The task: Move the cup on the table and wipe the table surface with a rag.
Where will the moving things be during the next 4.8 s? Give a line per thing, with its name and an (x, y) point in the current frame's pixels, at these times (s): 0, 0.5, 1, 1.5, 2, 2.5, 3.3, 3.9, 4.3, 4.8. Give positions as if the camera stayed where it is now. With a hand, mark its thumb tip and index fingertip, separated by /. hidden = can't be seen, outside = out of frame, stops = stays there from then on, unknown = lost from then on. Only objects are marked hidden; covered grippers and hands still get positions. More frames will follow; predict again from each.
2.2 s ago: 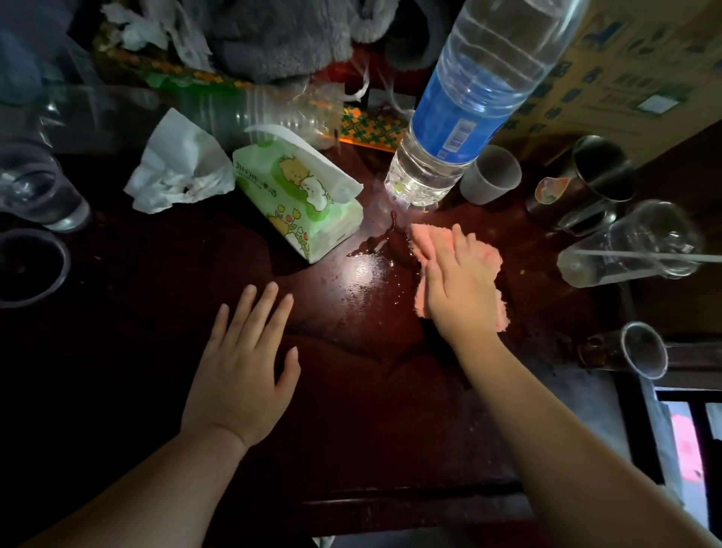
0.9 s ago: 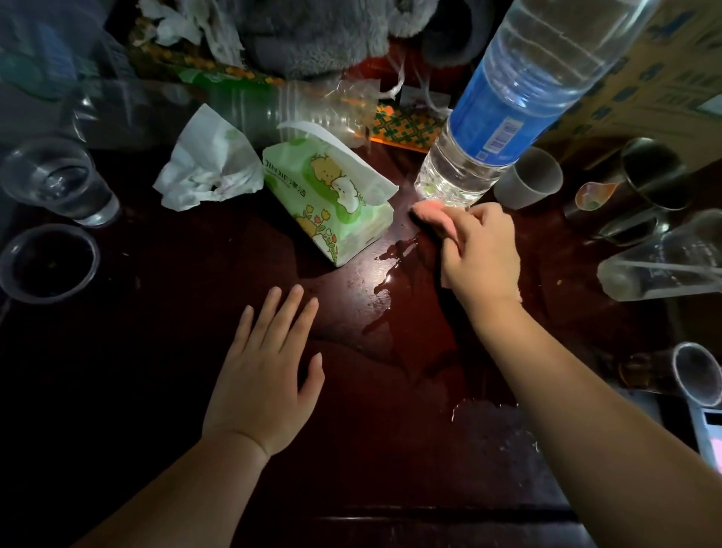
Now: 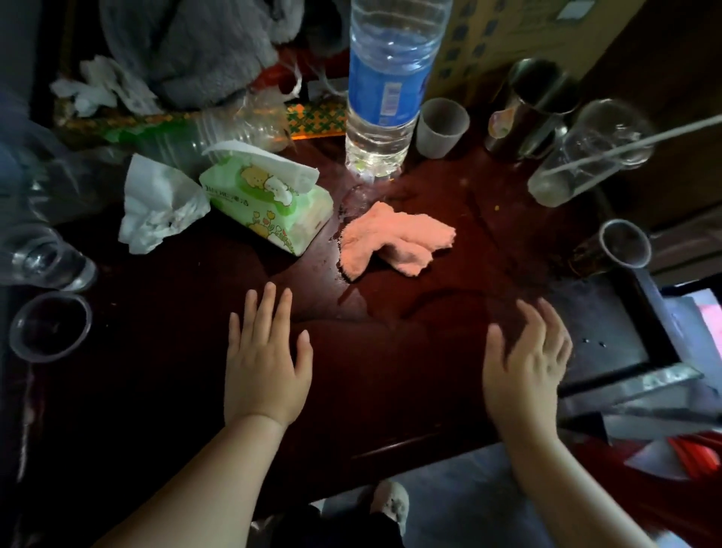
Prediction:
pink rag: (391, 238) (391, 238) (401, 232) (340, 316) (375, 259) (384, 301) (422, 265) (394, 261) (516, 312) (451, 248)
left hand: (303, 332)/(285, 295) (414, 257)/(426, 211) (407, 236)/(410, 215) (382, 329)/(323, 286) (421, 271)/(379, 241) (410, 323)/(392, 285) (338, 337)/(312, 296) (330, 334)/(308, 296) stops
right hand: (495, 328)/(517, 308) (497, 346)/(520, 326) (496, 346)/(517, 326) (493, 344)/(510, 328) (501, 345)/(508, 328) (506, 347)/(514, 328) (502, 345)/(511, 328) (386, 261)/(386, 234) (527, 277)/(523, 264) (453, 231)/(467, 217)

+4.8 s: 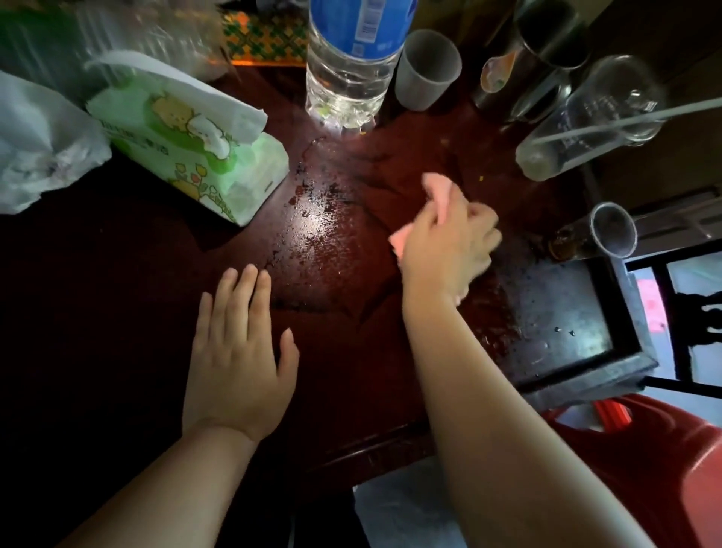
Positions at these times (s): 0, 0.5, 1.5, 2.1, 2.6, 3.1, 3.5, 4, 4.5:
pink rag: (429, 224) (446, 233) (378, 273) (422, 294) (364, 332) (325, 380) (351, 261) (377, 233) (443, 168)
left hand: (283, 328)/(253, 275) (282, 327)/(256, 276) (283, 327)/(256, 275) (410, 310)/(398, 246) (387, 358)/(355, 304) (346, 396)/(302, 346) (395, 268)/(340, 224) (394, 263)/(383, 215) (467, 187)/(468, 137)
right hand: (433, 204)/(450, 188) (455, 221)/(452, 198) (379, 290)/(385, 239) (506, 355)/(523, 321) (511, 357)/(525, 323) (511, 359)/(520, 323) (511, 359)/(520, 324) (511, 357)/(521, 324) (511, 351)/(515, 323)

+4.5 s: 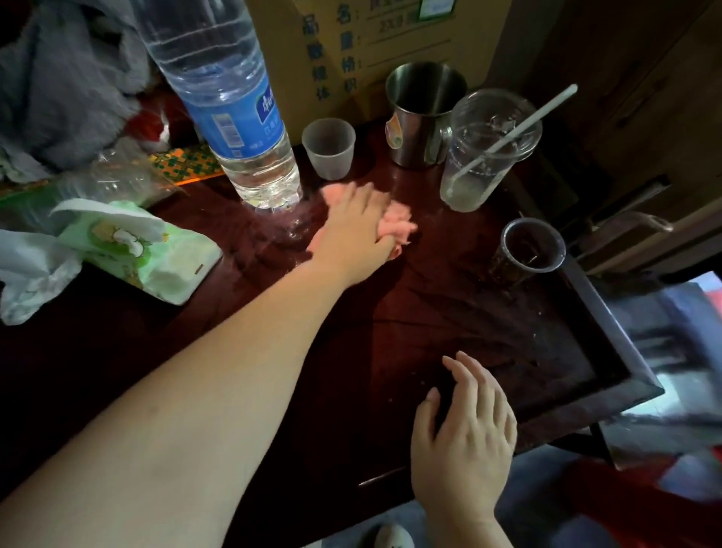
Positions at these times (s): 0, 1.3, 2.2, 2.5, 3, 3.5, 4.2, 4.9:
pink rag: (367, 220) (404, 256) (387, 321) (425, 314) (369, 305) (301, 341) (326, 321) (329, 322)
left hand: (389, 232)/(383, 189) (286, 384)/(280, 325) (226, 393)/(208, 352) (225, 393)/(207, 351) (225, 393)/(207, 351) (228, 394)/(210, 351) (226, 394)/(209, 351) (249, 391)/(252, 345)
right hand: (438, 390)/(448, 359) (429, 384)/(448, 357) (370, 324)/(391, 284) (419, 293)/(460, 280) (352, 306)/(384, 270) (295, 358)/(298, 319) (314, 337)/(330, 303) (402, 393)/(427, 346)

